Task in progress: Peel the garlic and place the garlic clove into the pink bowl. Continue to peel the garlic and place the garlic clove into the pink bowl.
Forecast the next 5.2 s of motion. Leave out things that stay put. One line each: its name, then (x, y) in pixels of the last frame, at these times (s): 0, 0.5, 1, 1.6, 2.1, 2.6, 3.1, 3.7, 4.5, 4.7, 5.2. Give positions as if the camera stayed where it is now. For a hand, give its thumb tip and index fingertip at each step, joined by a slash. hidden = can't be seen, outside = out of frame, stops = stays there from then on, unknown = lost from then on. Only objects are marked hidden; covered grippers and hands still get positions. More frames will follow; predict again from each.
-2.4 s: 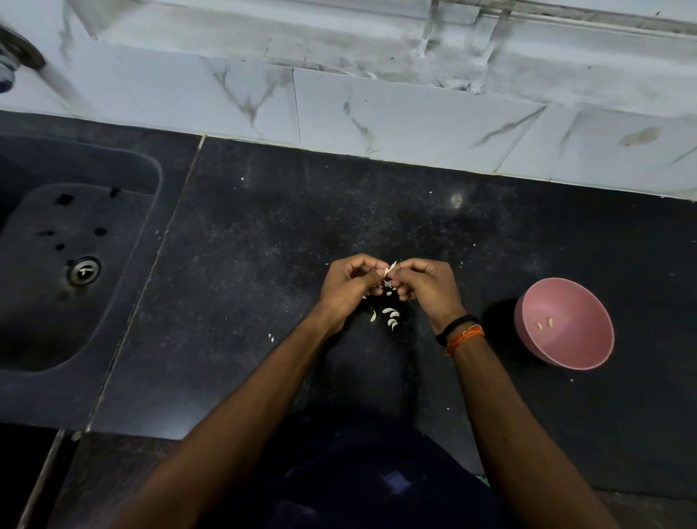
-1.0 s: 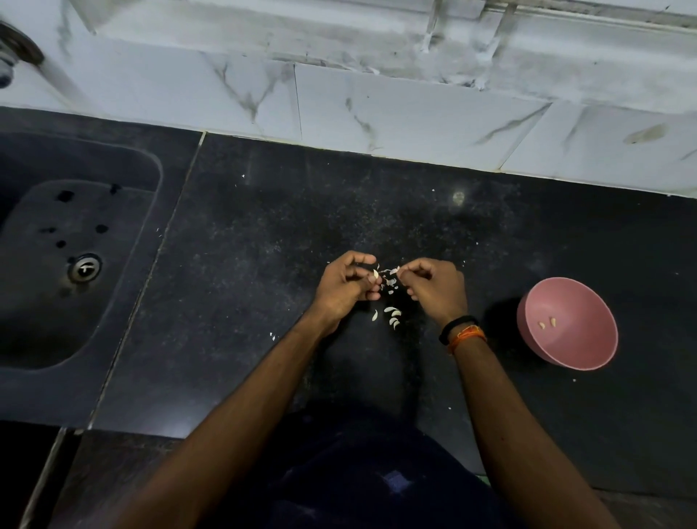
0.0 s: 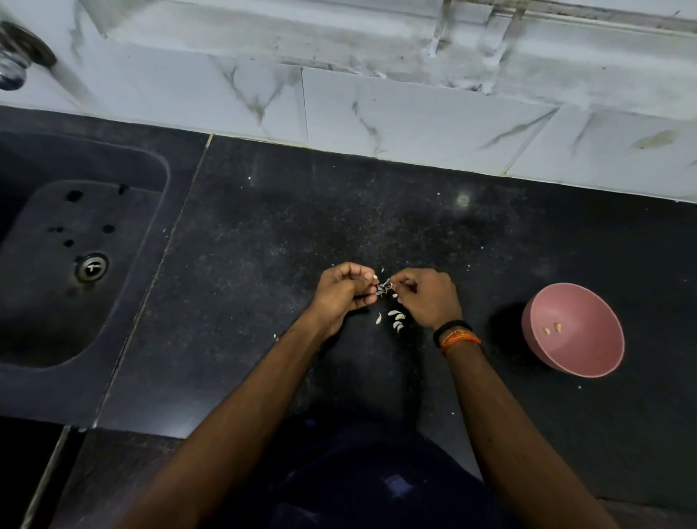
small garlic clove: (376, 278) (394, 271) (410, 275) (461, 282) (494, 287) (554, 313) hidden hidden hidden hidden hidden
slender white garlic clove: (379, 319) (379, 319) (379, 319) (379, 319) (379, 319) (379, 319) (379, 319) (379, 319) (377, 322) (380, 307) (387, 267)
left hand: (370, 282)/(373, 278) (386, 270)/(390, 268) (404, 277)/(407, 272) (456, 288)/(457, 282) (493, 293)/(490, 287) (520, 299)/(537, 294) (526, 299)/(529, 303) (412, 273)/(418, 272) (372, 285)/(376, 279) (373, 281)/(378, 277) (385, 269)/(385, 260)
right hand: (398, 285)/(390, 283) (402, 281)/(402, 275) (411, 281)/(416, 273) (464, 287)/(464, 278) (497, 292)/(497, 282) (560, 316)/(563, 311) (561, 339)/(546, 324) (461, 291)/(453, 283) (381, 321)/(376, 316) (381, 303)/(379, 302) (392, 270)/(397, 260)

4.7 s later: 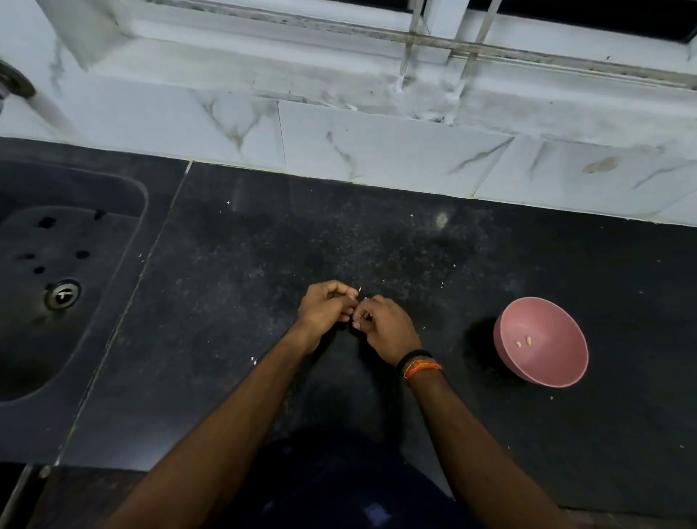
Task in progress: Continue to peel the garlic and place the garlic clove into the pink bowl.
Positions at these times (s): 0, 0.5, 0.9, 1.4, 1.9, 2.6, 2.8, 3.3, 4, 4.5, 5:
slender white garlic clove: (357, 326) (363, 286) (363, 281) (364, 277) (364, 280) (365, 286) (364, 285) (364, 282) (354, 283) (363, 288) (365, 293)
left hand: (350, 301)/(354, 296) (361, 288)/(360, 280) (362, 280)/(361, 278) (359, 281)/(362, 274) (360, 283)/(365, 276) (359, 287)/(366, 282) (359, 288)/(365, 282) (361, 287)/(367, 275) (354, 289)/(356, 276) (359, 294)/(362, 288) (361, 297)/(365, 293)
right hand: (359, 322)/(356, 321) (367, 289)/(372, 279) (365, 284)/(367, 278) (371, 279)/(366, 278) (372, 281)/(367, 282) (372, 288)/(366, 290) (370, 288)/(366, 291) (370, 285)/(366, 289) (373, 289)/(371, 289) (373, 287)/(371, 286) (373, 291)/(370, 293)

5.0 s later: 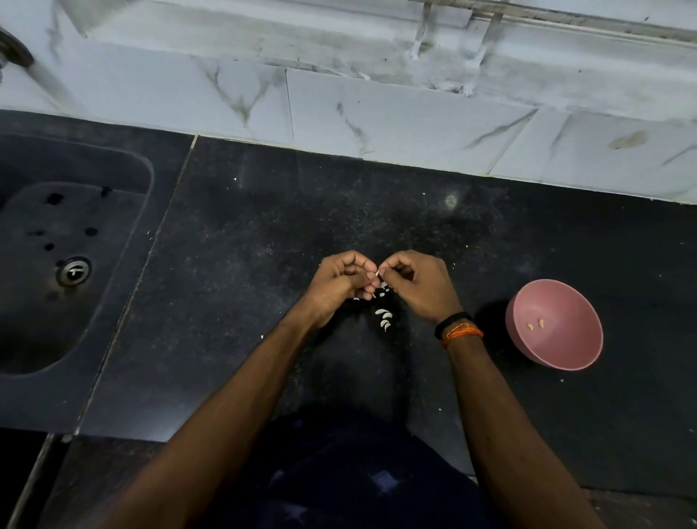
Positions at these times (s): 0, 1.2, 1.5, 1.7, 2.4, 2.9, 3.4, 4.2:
left hand: (372, 278)/(376, 273) (372, 270)/(375, 266) (368, 266)/(370, 261) (369, 267)/(371, 264) (373, 268)/(374, 266) (373, 267)/(375, 261) stops

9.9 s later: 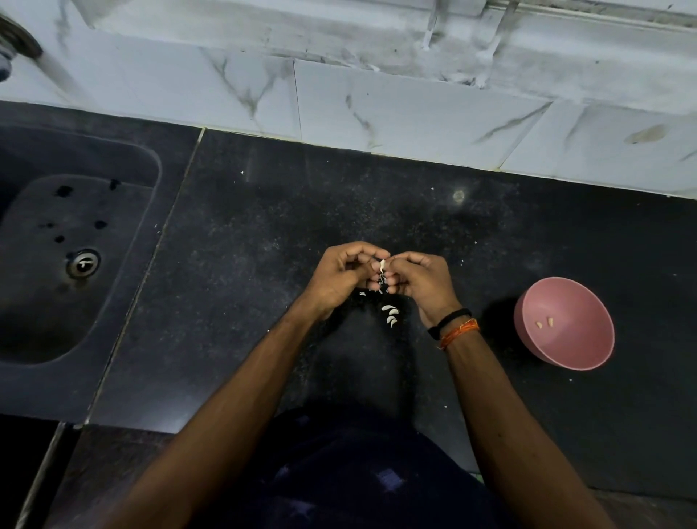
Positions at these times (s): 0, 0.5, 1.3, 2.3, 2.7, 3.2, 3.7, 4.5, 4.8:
slender white garlic clove: (382, 265) (382, 263) (382, 260) (378, 258) (376, 259) (373, 252) (378, 251) stops
left hand: (377, 266)/(384, 256) (379, 271)/(382, 260) (372, 263)/(373, 259) (374, 264)/(374, 257) (374, 265)/(372, 254) (371, 258)/(370, 246) (376, 256)/(376, 244) stops
right hand: (387, 266)/(382, 270) (388, 265)/(383, 270) (393, 262)/(387, 265) (391, 264)/(391, 261) (383, 259)/(381, 264) (382, 256)/(379, 259) (384, 253)/(383, 254) (383, 259)/(387, 264) (383, 256)/(384, 262)

